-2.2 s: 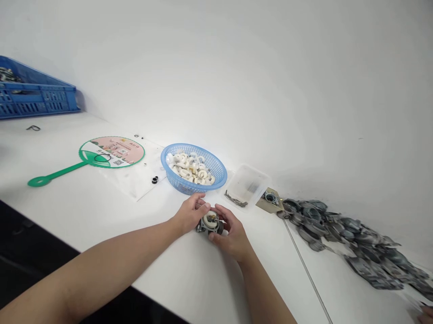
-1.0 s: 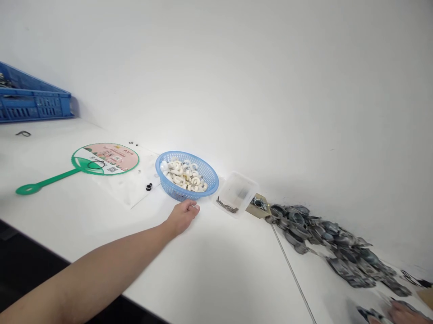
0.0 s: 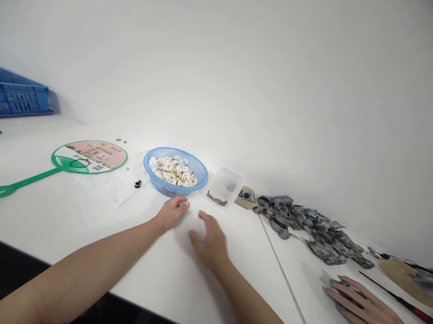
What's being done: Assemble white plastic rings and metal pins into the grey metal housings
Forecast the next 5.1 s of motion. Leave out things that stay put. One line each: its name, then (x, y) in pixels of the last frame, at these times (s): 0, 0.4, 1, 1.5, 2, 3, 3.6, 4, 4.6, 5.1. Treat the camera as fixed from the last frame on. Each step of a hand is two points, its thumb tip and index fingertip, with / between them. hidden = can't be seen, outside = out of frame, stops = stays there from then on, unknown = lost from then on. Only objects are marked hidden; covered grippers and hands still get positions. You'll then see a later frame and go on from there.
right hand: (193, 231)/(197, 212) (173, 230)/(172, 210) (171, 235)/(173, 212) (172, 234)/(174, 210) (173, 235)/(173, 220) (173, 237)/(173, 222) (173, 237)/(173, 225) (174, 237)/(169, 224) stops

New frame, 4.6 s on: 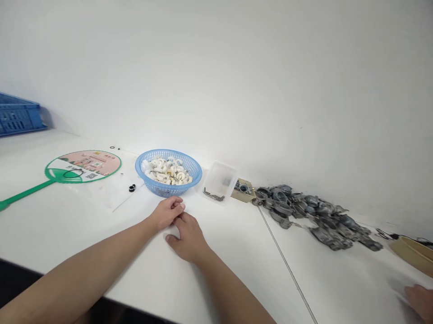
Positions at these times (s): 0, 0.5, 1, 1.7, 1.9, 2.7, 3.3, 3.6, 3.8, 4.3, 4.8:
left hand: (185, 205)/(184, 202) (185, 206)/(184, 203) (184, 207)/(183, 204) (187, 206)/(186, 210) (188, 213)/(189, 213) (190, 204)/(189, 207) (189, 205)/(189, 209) (189, 204)/(188, 208) (189, 205)/(189, 207) (189, 206)/(189, 206) (189, 205)/(184, 209)
right hand: (172, 235)/(166, 222) (173, 236)/(167, 224) (355, 265)/(334, 238) (317, 258)/(303, 228) (186, 233)/(188, 221) (175, 223)/(173, 202) (176, 224)/(174, 203) (175, 222)/(173, 202) (175, 222)/(175, 201) stops

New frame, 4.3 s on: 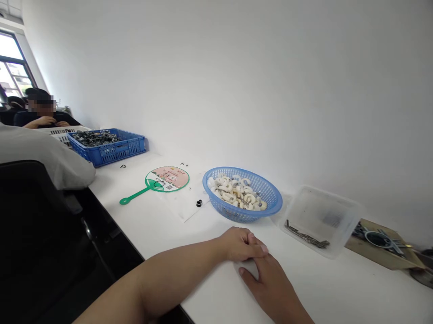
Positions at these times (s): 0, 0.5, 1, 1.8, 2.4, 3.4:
left hand: (267, 252)/(265, 251) (266, 250)/(259, 253) (257, 245)/(249, 251) (256, 245)/(248, 250) (257, 252)/(249, 261) (256, 260)/(248, 267)
right hand: (246, 263)/(245, 234) (245, 262)/(244, 236) (246, 265)/(240, 248) (246, 262)/(242, 252) (246, 275)/(245, 263) (239, 280)/(243, 266)

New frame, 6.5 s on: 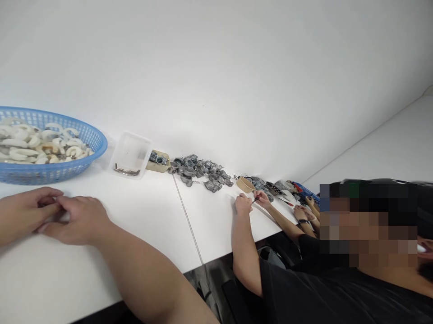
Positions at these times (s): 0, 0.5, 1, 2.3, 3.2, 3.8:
right hand: (39, 225)/(54, 201) (37, 226)/(48, 202) (51, 213)/(53, 194) (57, 209)/(55, 193) (60, 209)/(58, 188) (60, 206)/(60, 180)

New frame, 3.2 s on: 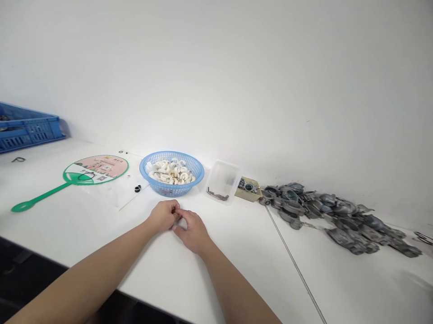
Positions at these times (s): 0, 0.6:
left hand: (176, 215)/(177, 216) (180, 204)/(178, 213)

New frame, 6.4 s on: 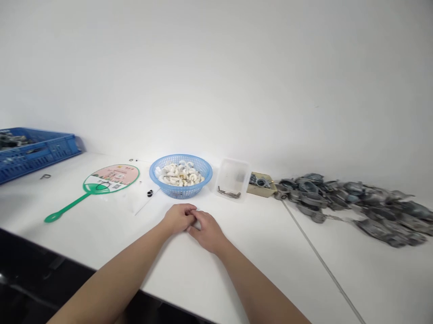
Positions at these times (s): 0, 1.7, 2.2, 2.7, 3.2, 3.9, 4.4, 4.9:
left hand: (191, 217)/(196, 217) (193, 209)/(197, 206) (193, 212)/(195, 209) (193, 216)/(193, 214) (193, 216)/(193, 213) (190, 220)/(192, 219) (196, 224)/(197, 219) (196, 224)/(197, 220)

